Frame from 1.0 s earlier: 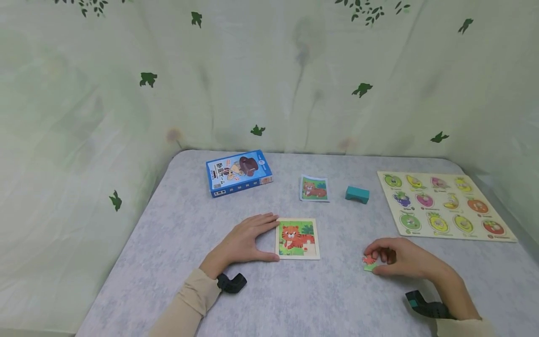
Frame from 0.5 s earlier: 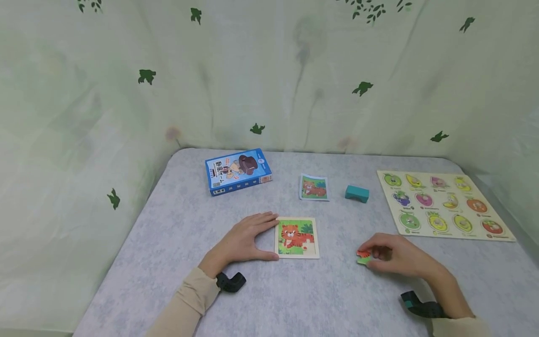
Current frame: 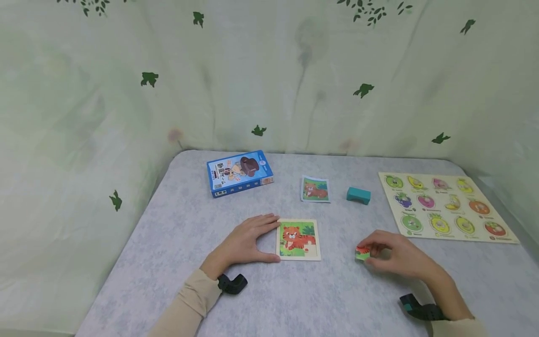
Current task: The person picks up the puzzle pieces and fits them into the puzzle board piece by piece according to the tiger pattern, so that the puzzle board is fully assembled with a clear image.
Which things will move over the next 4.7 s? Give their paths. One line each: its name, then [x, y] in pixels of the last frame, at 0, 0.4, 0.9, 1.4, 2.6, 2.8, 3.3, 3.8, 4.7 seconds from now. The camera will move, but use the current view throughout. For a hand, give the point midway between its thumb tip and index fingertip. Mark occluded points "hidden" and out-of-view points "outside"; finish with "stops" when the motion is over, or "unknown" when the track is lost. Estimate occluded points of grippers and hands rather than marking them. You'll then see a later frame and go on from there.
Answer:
orange and green jigsaw piece: [362, 253] [356, 252] [352, 249] [343, 246] [315, 249] [314, 248] [312, 249] stops
right hand: [354, 255] [347, 253] [343, 251] [335, 247] [306, 250] [305, 251] stops

